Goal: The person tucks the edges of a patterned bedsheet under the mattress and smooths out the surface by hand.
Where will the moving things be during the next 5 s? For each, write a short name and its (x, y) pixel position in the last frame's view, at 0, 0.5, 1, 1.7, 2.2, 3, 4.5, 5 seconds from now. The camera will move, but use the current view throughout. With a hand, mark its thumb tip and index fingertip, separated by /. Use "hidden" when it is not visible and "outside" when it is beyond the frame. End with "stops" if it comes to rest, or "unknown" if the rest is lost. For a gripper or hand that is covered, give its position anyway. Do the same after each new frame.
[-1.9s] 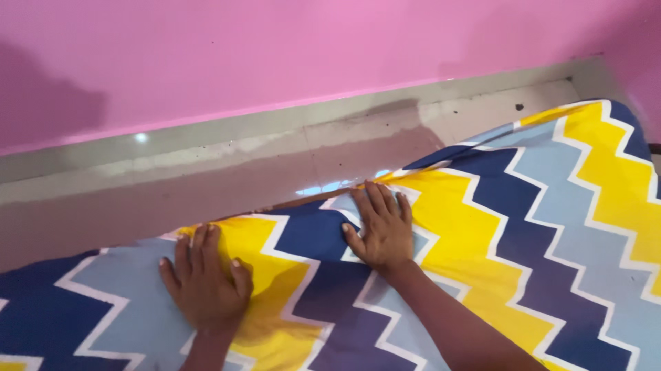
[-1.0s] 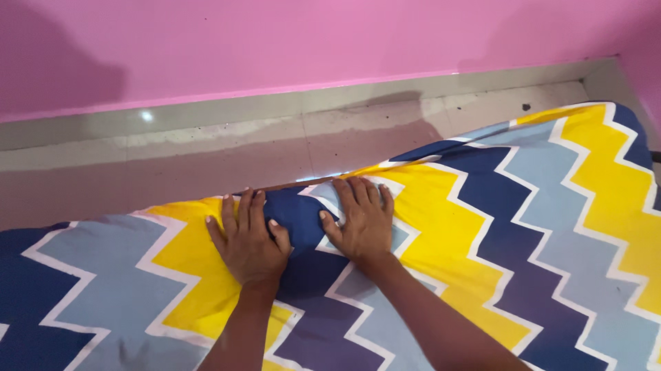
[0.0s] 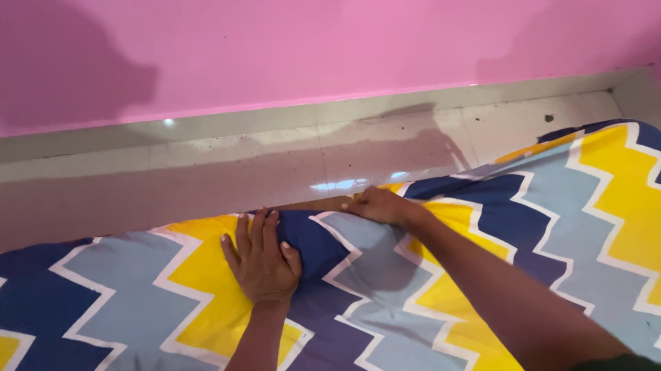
left hand: (284, 240)/(272, 215) (285, 242)/(272, 217) (285, 242)/(273, 217) (288, 239)/(275, 212) (287, 240)/(273, 214) (288, 240)/(275, 213) (341, 233)/(325, 204) (340, 235)/(325, 204)
right hand: (343, 207)/(350, 208) (335, 214)/(349, 210) (327, 210)/(331, 205) (397, 202)/(398, 183) (305, 264)/(308, 221) (400, 219)/(410, 188) (409, 212)/(413, 186) (408, 214)/(412, 187)

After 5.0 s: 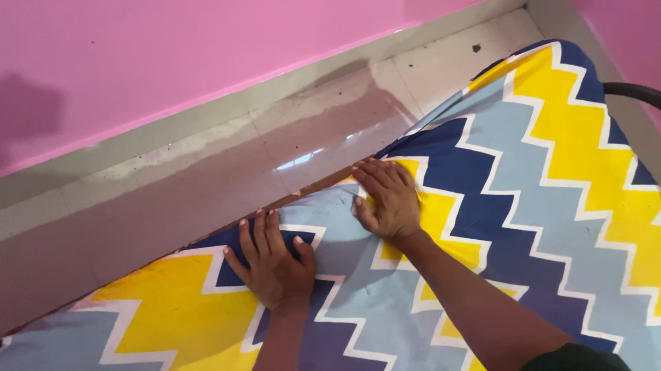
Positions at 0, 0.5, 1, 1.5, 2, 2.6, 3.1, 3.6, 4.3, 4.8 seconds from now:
zigzag patterned bedsheet: (382, 263) (391, 258) (396, 262) (393, 262) (389, 256) (387, 254) (389, 259) (403, 259) (394, 252) (393, 254)
left hand: (295, 241)/(271, 213) (297, 238)/(274, 216) (300, 243)/(277, 219) (300, 240)/(277, 220) (294, 234)/(271, 213) (296, 237)/(274, 216) (296, 237)/(271, 217) (332, 241)/(306, 222) (329, 245)/(305, 223) (328, 247)/(305, 226)
right hand: (357, 200)/(355, 170) (361, 202)/(359, 174) (363, 202)/(360, 173) (365, 201)/(360, 174) (361, 197)/(356, 172) (361, 195)/(356, 171) (361, 200)/(357, 173) (367, 200)/(364, 174) (352, 186)/(343, 176) (371, 187)/(358, 168)

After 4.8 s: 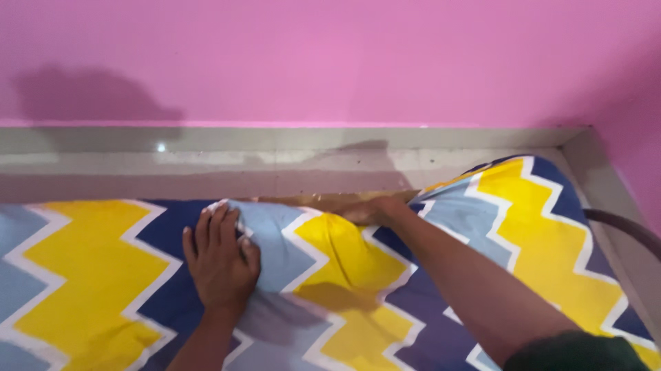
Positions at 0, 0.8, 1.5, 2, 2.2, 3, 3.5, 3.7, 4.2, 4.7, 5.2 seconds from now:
zigzag patterned bedsheet: (315, 286) (309, 287) (312, 286) (318, 284) (314, 286) (319, 282) (322, 287) (322, 280) (316, 286) (319, 286) (346, 286)
left hand: (246, 239)/(234, 211) (246, 238)/(233, 209) (247, 238)/(232, 207) (248, 240)/(234, 207) (248, 238)/(234, 207) (249, 239)/(234, 207) (248, 239)/(236, 209) (249, 237)/(235, 207) (247, 236)/(234, 207) (248, 236)/(235, 207) (333, 227)/(317, 198)
right hand: (322, 216)/(325, 203) (289, 241)/(290, 209) (355, 243)/(369, 202) (357, 230)/(375, 196) (379, 220)/(394, 191) (377, 223)/(387, 193) (378, 223)/(387, 196) (379, 223)/(387, 194) (383, 221)/(388, 197) stops

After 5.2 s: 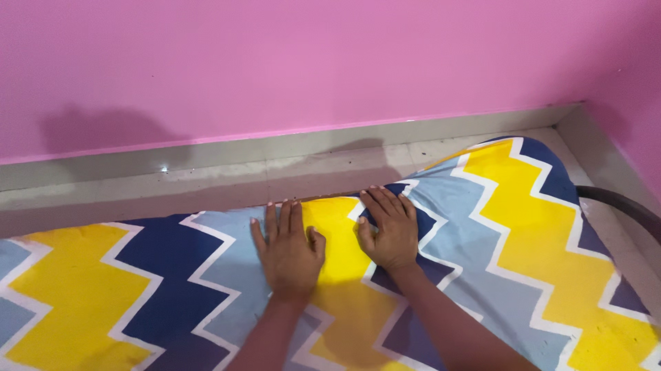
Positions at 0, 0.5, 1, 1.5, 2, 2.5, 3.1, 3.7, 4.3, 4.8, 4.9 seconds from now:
zigzag patterned bedsheet: (328, 289) (349, 287) (352, 285) stops
left hand: (311, 230)/(293, 203) (330, 229)/(319, 203) (339, 230)/(317, 204) stops
right hand: (362, 218)/(364, 194) (362, 219)/(366, 195) (361, 218)/(365, 193) (344, 228)/(345, 198) (406, 209)/(420, 179) (403, 226)/(411, 188) (361, 244)/(365, 204) (382, 199)/(384, 183) (369, 189)/(388, 194) (372, 184)/(374, 191) (380, 178)/(394, 188)

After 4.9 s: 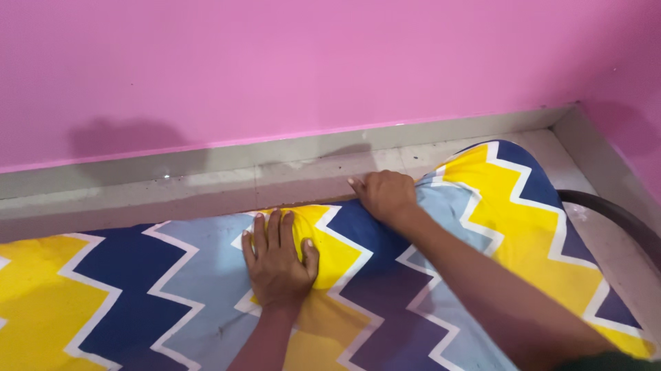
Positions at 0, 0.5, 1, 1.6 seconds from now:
right hand: (355, 184)/(372, 194) (322, 249)/(333, 208) (394, 203)/(406, 181) (363, 250)/(371, 203)

